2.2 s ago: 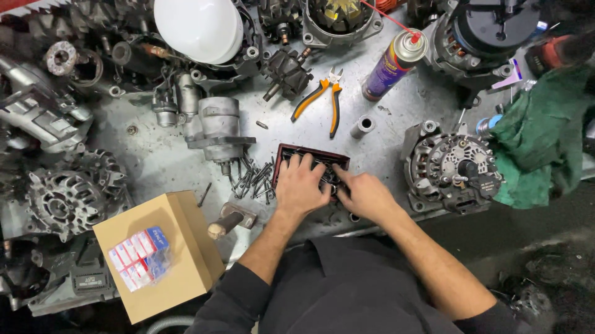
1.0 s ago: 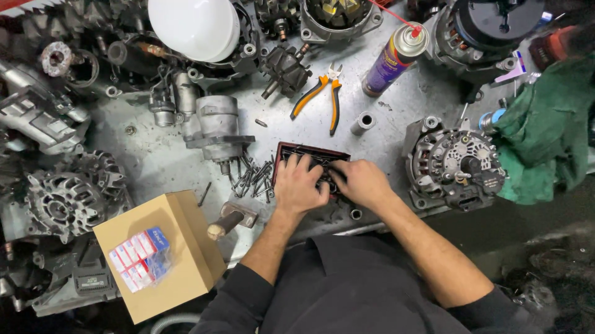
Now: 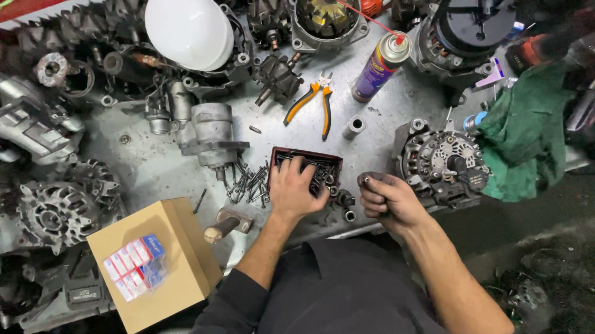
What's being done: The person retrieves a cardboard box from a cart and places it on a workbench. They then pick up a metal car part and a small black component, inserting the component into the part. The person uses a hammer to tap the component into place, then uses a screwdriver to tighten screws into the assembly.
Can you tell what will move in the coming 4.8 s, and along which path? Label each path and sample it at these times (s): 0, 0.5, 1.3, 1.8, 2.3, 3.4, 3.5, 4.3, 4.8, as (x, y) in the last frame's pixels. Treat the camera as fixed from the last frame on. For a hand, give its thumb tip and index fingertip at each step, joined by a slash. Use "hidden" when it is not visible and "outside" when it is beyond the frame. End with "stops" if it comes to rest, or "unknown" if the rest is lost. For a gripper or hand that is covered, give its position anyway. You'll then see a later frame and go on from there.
small metal screw: (366, 180) (366, 210) (414, 220) (419, 215) (425, 219) hidden hidden hidden hidden
left hand: (322, 186)/(312, 169) (367, 216)/(368, 209) (408, 225)/(406, 219) (424, 230)/(419, 223) (424, 229)/(420, 220) (440, 211)/(436, 144) stops
right hand: (365, 176)/(368, 184) (373, 211)/(368, 214) (423, 229)/(412, 227) (424, 214)/(416, 216) (429, 221)/(422, 220) (450, 185)/(446, 178) stops

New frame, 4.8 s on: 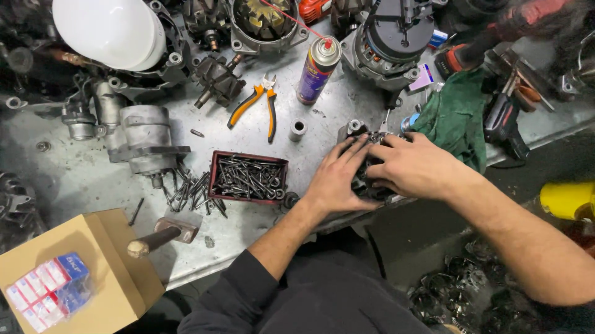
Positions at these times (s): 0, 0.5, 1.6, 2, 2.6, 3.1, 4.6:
screwdriver with red-brown handle: (525, 82) (525, 82) (554, 79) (554, 94) outside (497, 153) (476, 183)
left hand: (377, 206)/(370, 142) (380, 201)/(375, 157) (334, 202)/(334, 196) (358, 199)/(352, 186) (384, 195)/(377, 174) (388, 200)/(377, 173) (465, 203)/(457, 171)
right hand: (382, 182)/(377, 174) (409, 197)/(393, 143) (562, 117)/(569, 117) (567, 137)/(561, 139) (546, 176)/(545, 164) (416, 170)/(426, 156) (398, 185)/(403, 179)

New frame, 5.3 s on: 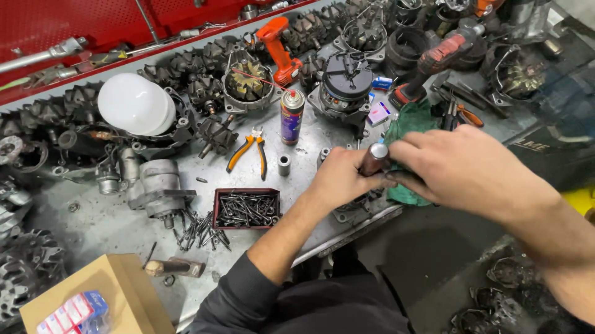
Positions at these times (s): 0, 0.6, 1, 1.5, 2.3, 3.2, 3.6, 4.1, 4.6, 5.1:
screwdriver with red-brown handle: (373, 162) (375, 162) (382, 162) (377, 163) (372, 155) (382, 162) (391, 162) (392, 163) (383, 164) (382, 161)
left hand: (391, 188)/(363, 182) (378, 184)/(381, 162) (373, 187)/(382, 161) (374, 185)/(376, 170) (409, 171)/(398, 134) (415, 169)/(405, 135) stops
right hand: (402, 174)/(409, 151) (381, 160)/(420, 146) (398, 171)/(408, 148) (392, 168)/(404, 148) (352, 196)/(359, 178) (353, 199)/(364, 192) (356, 198)/(359, 190) (357, 198)/(362, 191) (356, 195)/(359, 194) (362, 195)/(369, 198)

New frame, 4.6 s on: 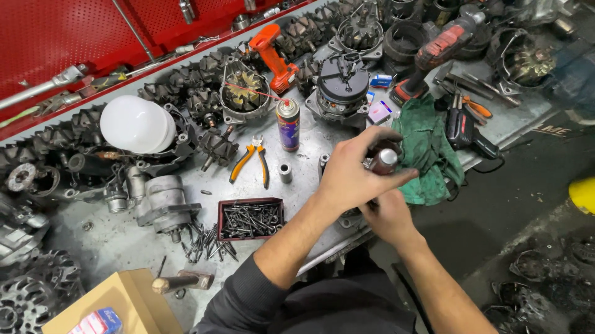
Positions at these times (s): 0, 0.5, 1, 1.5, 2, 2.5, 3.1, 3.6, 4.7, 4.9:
screwdriver with red-brown handle: (382, 166) (380, 164) (389, 170) (378, 162) (418, 156) (420, 154) (409, 159) (425, 155) (406, 167) (407, 166)
left hand: (409, 176)/(396, 140) (408, 175)/(398, 141) (411, 180)/(398, 143) (404, 175)/(391, 149) (426, 173)/(420, 146) (427, 172)/(421, 144) (433, 172)/(425, 147) (445, 172)/(429, 142) (391, 196)/(387, 180) (392, 196)/(389, 188)
right hand: (358, 198)/(361, 197) (365, 198)/(372, 201) (360, 199)/(370, 188) (360, 196)/(370, 195) (397, 186)/(408, 191) (396, 181)/(409, 190) (391, 185)/(402, 185) (396, 190)/(403, 192) (411, 160)/(440, 148) (433, 166)/(430, 149)

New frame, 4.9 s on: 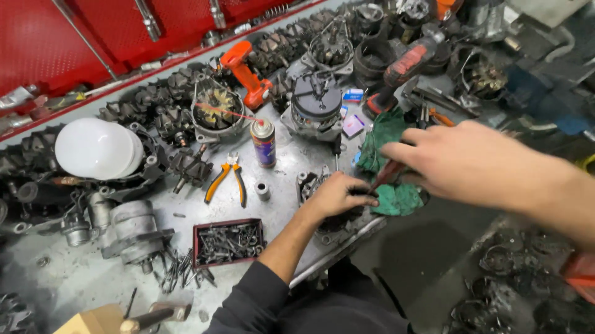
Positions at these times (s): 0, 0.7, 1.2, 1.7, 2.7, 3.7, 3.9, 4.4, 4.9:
screwdriver with red-brown handle: (386, 174) (391, 175) (389, 169) (390, 162) (393, 161) (393, 159) (394, 162) (393, 154) (394, 158)
left hand: (373, 203)/(370, 196) (375, 200)/(376, 181) (371, 191)/(374, 181) (374, 191)/(379, 175) (374, 190)/(377, 174) (418, 156)/(413, 127) (415, 156)/(411, 127) (415, 152)/(410, 125) (410, 154)/(406, 127)
right hand: (410, 174)/(407, 158) (404, 170)/(430, 154) (409, 168)/(416, 149) (415, 164)/(416, 143) (402, 162)/(421, 144) (377, 202)/(369, 189) (374, 220)/(366, 207) (377, 248)/(370, 235) (378, 251)/(372, 237)

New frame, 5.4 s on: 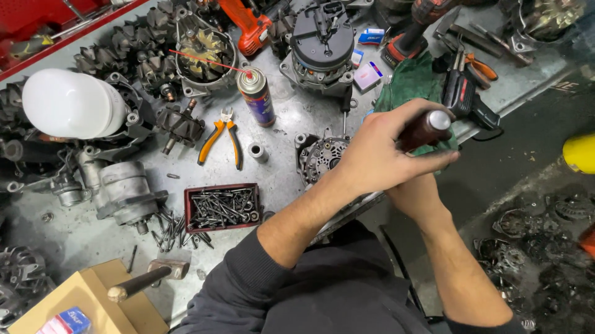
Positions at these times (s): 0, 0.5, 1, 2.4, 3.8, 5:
screwdriver with red-brown handle: (423, 133) (425, 144) (414, 147) hidden hidden (404, 149)
left hand: (450, 156)/(446, 115) (448, 160)/(446, 119) (442, 168)/(441, 134) (265, 243)/(236, 212) (258, 239)/(238, 218) (256, 234)/(239, 224)
right hand: (387, 232)/(383, 219) (388, 209)/(385, 195) (387, 185)/(384, 167) (397, 178)/(393, 164) (401, 183)/(398, 169) (414, 180)/(418, 181)

